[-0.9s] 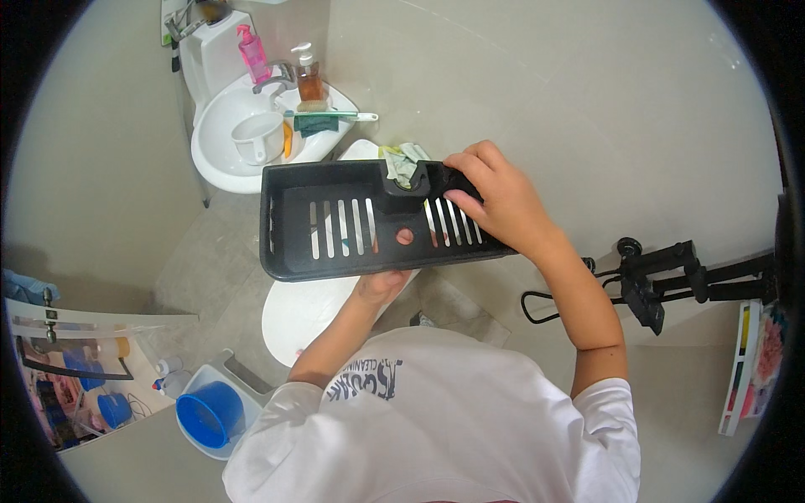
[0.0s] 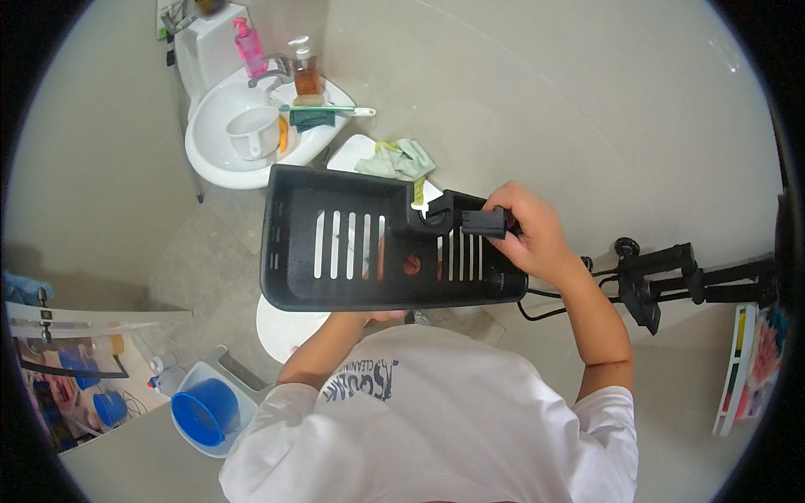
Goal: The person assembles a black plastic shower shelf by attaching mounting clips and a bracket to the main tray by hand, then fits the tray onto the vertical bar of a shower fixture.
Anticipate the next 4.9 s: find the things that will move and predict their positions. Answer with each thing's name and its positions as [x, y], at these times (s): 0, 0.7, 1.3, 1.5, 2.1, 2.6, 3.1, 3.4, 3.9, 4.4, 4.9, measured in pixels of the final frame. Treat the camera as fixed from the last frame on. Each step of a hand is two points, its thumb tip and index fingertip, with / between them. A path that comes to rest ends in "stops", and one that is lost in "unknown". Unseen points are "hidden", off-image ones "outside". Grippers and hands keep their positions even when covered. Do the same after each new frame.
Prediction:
black slotted shower shelf tray: [390, 246] [395, 226] [406, 227] [405, 224] [400, 221] [400, 218] [402, 218] [402, 220] [403, 221] [383, 225] [365, 224]
small black mounting clip: [485, 223] [500, 230] [527, 247] [525, 246] [502, 235] [500, 234] [495, 250] [480, 247] [478, 251] [456, 232] [440, 226]
left hand: [388, 295]/[401, 251] [385, 258]/[405, 235] [392, 258]/[408, 230] [391, 257]/[407, 228] [390, 254]/[403, 229] [393, 253]/[402, 229] [394, 255]/[405, 225] [395, 261]/[409, 222] [398, 266]/[411, 224] [372, 267]/[390, 233] [346, 268]/[374, 224]
right hand: [491, 236]/[489, 212] [510, 223]/[489, 221] [549, 242]/[510, 236] [544, 245]/[510, 234] [515, 243]/[483, 209] [506, 240]/[494, 219] [497, 262]/[491, 237] [482, 253]/[475, 228] [481, 258]/[471, 234] [452, 245]/[452, 216] [445, 235]/[437, 208]

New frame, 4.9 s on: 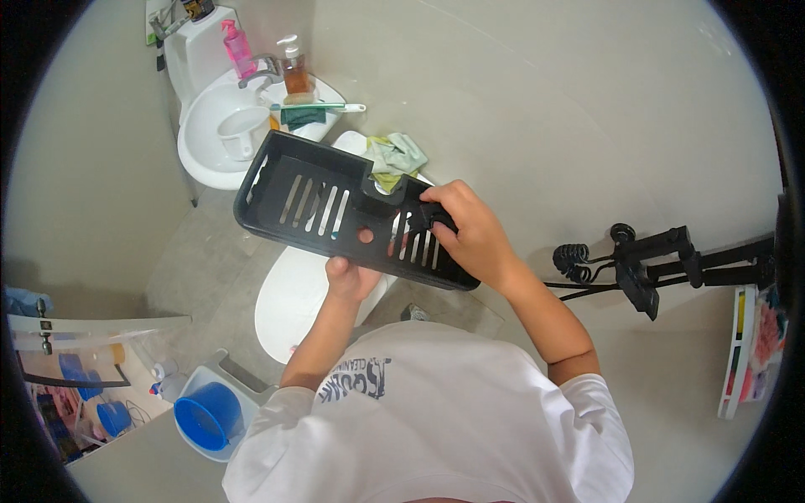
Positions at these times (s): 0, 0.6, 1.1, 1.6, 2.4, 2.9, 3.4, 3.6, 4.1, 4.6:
black slotted shower shelf tray: [358, 216] [346, 214] [342, 209] [355, 197] [368, 202] [502, 193] [633, 181] [757, 181] hidden hidden
small black mounting clip: [434, 216] [414, 202] [411, 195] [424, 185] [442, 182] [578, 193] [701, 234] hidden hidden hidden
left hand: [341, 261]/[367, 217] [341, 281]/[357, 215] [333, 252]/[353, 217] [349, 246]/[367, 203] [364, 252]/[381, 209] [484, 245]/[501, 210] [610, 232]/[633, 197] [744, 204]/[757, 185] unknown
right hand: [439, 225]/[430, 198] [422, 210]/[412, 192] [411, 206]/[408, 182] [422, 196]/[416, 170] [439, 194]/[438, 167] [569, 203]/[572, 176] [710, 244]/[712, 221] unknown

